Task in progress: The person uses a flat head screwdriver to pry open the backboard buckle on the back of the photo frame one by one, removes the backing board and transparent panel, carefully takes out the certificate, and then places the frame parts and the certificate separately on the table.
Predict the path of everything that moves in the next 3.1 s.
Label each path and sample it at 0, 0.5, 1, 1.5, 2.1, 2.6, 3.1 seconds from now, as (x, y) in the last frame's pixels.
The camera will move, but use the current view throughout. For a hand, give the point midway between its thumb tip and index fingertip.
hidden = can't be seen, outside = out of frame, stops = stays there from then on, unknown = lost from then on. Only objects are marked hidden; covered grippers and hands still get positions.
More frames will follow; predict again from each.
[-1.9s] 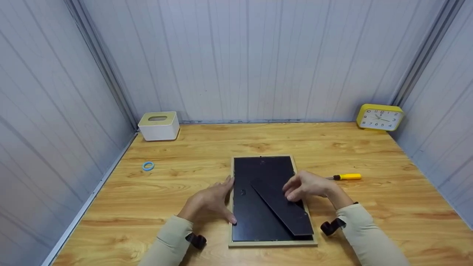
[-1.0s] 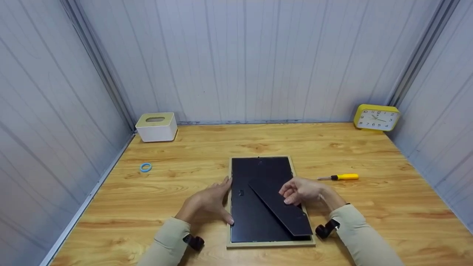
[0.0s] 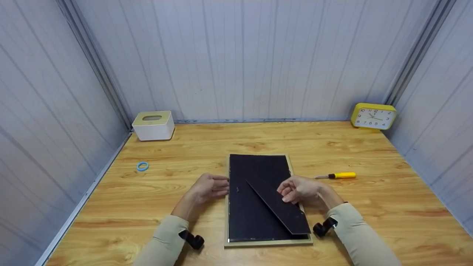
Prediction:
black backing board with stand: (263, 195) (263, 195) (262, 193) (261, 190) (261, 189) (259, 183) hidden
right hand: (278, 197) (278, 197) (283, 195) (282, 181) (289, 207) (287, 200) unknown

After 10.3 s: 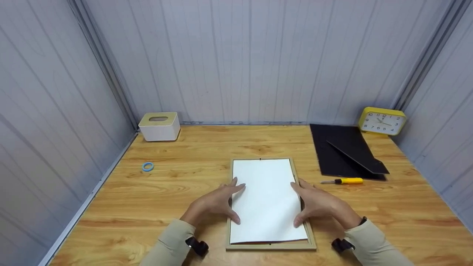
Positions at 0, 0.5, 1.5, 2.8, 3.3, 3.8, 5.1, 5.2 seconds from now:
white certificate with red border: (266, 199) (266, 200) (265, 199) (265, 175) (259, 188) (256, 189) (281, 139) (280, 140)
right hand: (289, 199) (290, 207) (289, 202) (295, 170) (286, 188) (292, 193) (280, 144) (278, 145)

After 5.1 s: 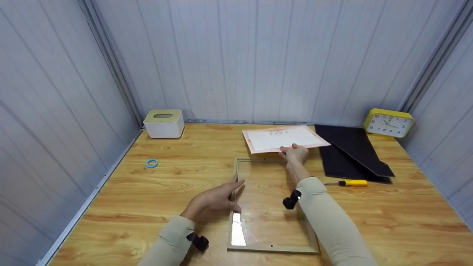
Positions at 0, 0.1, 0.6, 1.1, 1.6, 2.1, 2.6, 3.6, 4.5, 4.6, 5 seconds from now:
white certificate with red border: (285, 139) (284, 140) (275, 139) (273, 140) stops
right hand: (284, 144) (282, 145) (273, 148) (268, 153) (269, 152) (285, 168) (300, 185) (298, 190) (292, 190) stops

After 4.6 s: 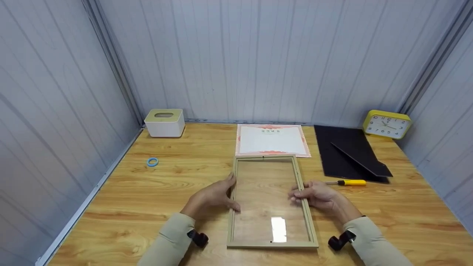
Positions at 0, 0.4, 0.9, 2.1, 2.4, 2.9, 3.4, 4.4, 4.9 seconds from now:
transparent panel: (269, 199) (269, 198) (267, 198) (266, 197) (266, 197) (264, 195) (255, 193) (232, 175) (217, 160)
left hand: (236, 188) (236, 188) (234, 179) (235, 179) (235, 178) (230, 175) (223, 171) (207, 158) (196, 151)
right hand: (291, 191) (292, 191) (291, 191) (289, 191) (288, 190) (290, 187) (297, 181) stops

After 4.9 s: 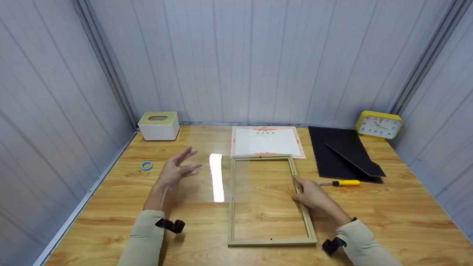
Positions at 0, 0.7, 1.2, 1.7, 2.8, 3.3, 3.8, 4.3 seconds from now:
transparent panel: (212, 163) (198, 154) stops
left hand: (191, 154) (175, 153) (180, 154) (190, 157) stops

